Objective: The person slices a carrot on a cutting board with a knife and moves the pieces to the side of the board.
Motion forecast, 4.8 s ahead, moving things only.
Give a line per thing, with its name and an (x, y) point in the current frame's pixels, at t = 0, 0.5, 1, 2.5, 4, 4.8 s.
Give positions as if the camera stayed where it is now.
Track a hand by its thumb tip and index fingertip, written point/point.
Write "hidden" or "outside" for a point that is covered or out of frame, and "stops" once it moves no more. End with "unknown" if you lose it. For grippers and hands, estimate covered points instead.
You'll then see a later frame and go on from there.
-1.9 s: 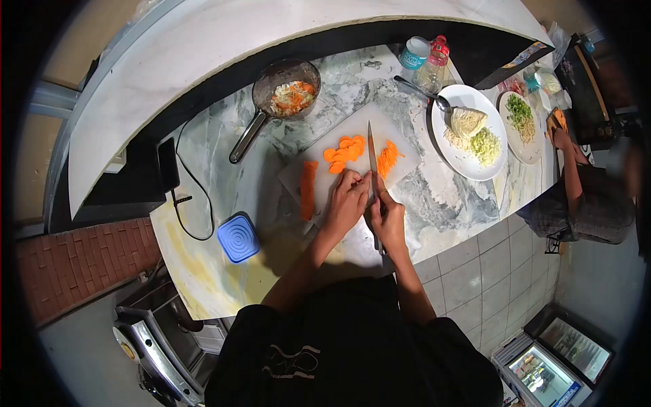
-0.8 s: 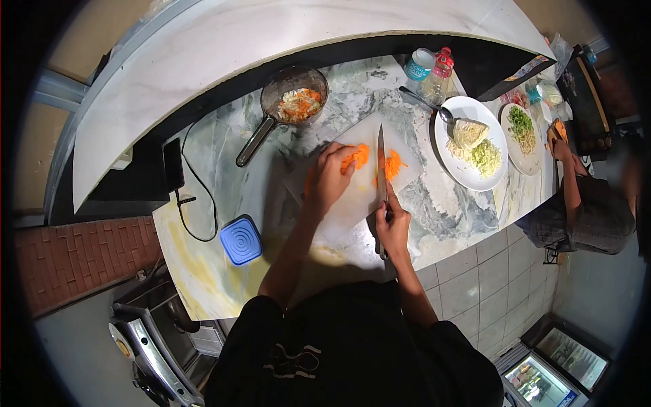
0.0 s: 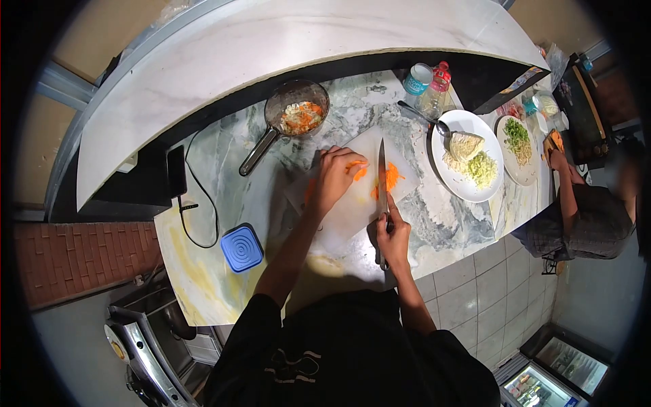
kitchen knife: (382, 186) (371, 198) (378, 191) (375, 189) (373, 197) (374, 188)
small stack of carrot slices: (355, 170) (355, 196) (364, 195) (366, 200) stops
left hand: (363, 167)/(363, 160) (353, 192)/(358, 185) (366, 197)/(366, 190) (362, 206)/(365, 194) (363, 220)/(366, 194) (359, 221)/(366, 195)
right hand: (384, 217)/(391, 192) (371, 231)/(381, 202) (377, 222)/(387, 193) (374, 222)/(381, 194) (371, 230)/(381, 202) (369, 221)/(380, 196)

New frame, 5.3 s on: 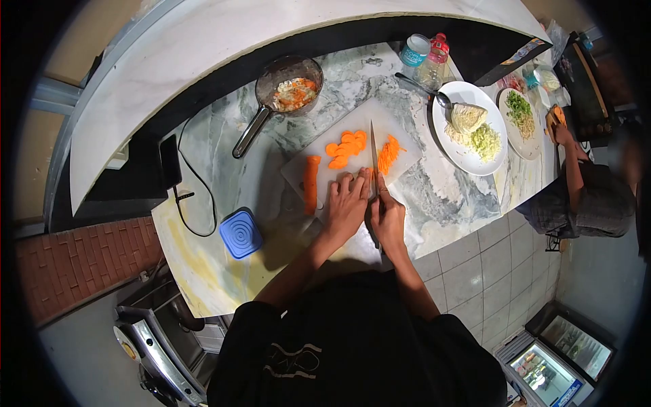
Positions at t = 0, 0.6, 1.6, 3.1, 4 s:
left hand: (360, 197)/(367, 170) (359, 196)/(363, 174) (365, 181)/(369, 171) stops

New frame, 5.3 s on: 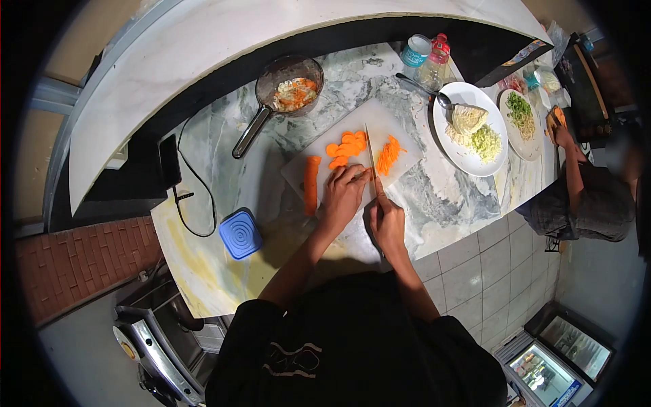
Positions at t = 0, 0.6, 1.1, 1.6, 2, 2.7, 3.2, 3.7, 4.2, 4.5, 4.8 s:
right hand: (378, 206)/(379, 177) (380, 198)/(383, 172) (377, 204)/(382, 177) (367, 204)/(378, 177) (371, 199)/(379, 170) (371, 211)/(379, 182) (378, 214)/(382, 187) (375, 205)/(380, 179) (368, 208)/(376, 179) (363, 204)/(376, 176) (365, 201)/(376, 171)

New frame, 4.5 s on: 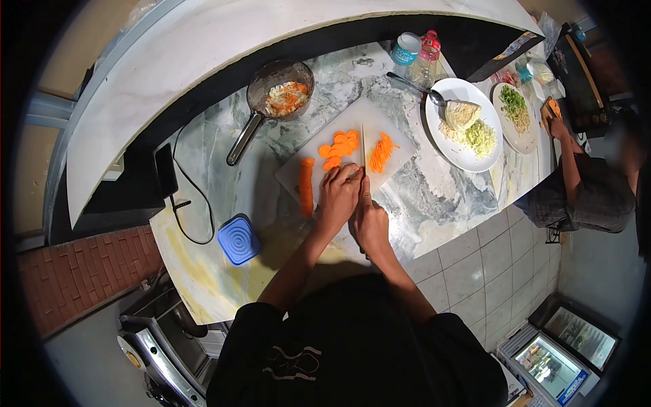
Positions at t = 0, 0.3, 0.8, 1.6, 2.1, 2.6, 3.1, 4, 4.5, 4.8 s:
right hand: (359, 205)/(371, 177) (360, 202)/(370, 171) (371, 208)/(374, 178) (368, 207)/(372, 179) (360, 208)/(368, 180) (364, 208)/(371, 177) (373, 204)/(377, 176) (359, 205)/(369, 176) (360, 217)/(369, 186) (371, 198)/(373, 166)

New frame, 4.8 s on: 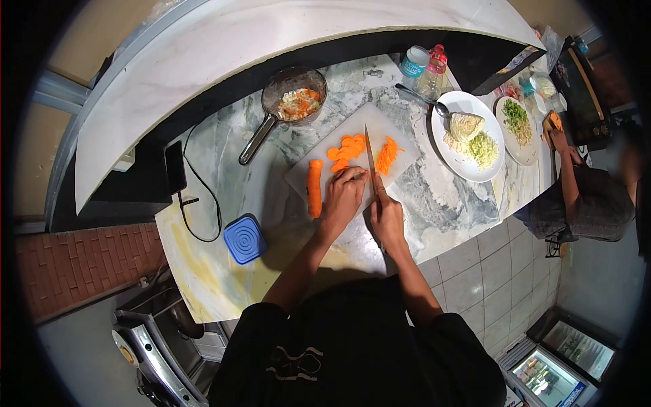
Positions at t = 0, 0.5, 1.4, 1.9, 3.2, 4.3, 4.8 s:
right hand: (377, 204)/(380, 173) (377, 202)/(381, 174) (375, 206)/(377, 176) (376, 205)/(378, 176) (369, 207)/(376, 175) (364, 212)/(377, 179) (370, 213)/(378, 184)

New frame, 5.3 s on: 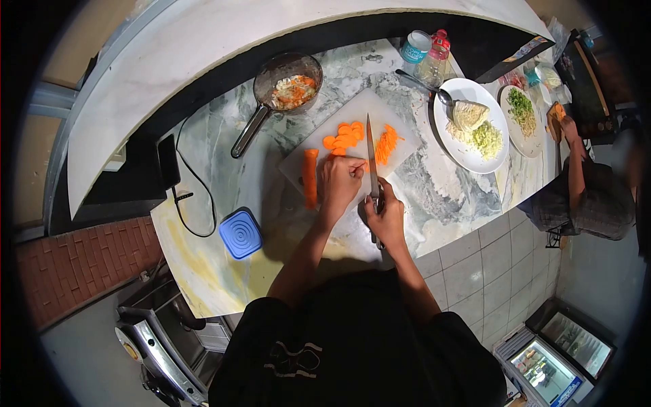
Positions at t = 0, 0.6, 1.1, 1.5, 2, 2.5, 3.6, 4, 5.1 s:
kitchen knife: (372, 164) (370, 162) (368, 161) (370, 155) (371, 151) (371, 150) (386, 151) (372, 164) (370, 164)
left hand: (365, 167)/(364, 161) (362, 167)/(362, 163) (363, 167)/(363, 161) (363, 167)/(361, 165) (371, 158)/(368, 141) (375, 160)/(373, 149) (361, 153)/(358, 151) (362, 169)/(359, 162) (359, 169)/(362, 161)
right hand: (370, 199)/(378, 179) (373, 206)/(375, 189) (374, 192)/(375, 207) (374, 188)/(373, 208) (372, 190)/(375, 205) (374, 192)/(377, 200) (384, 185)/(378, 204) (380, 194)/(374, 219) (376, 192)/(368, 218)

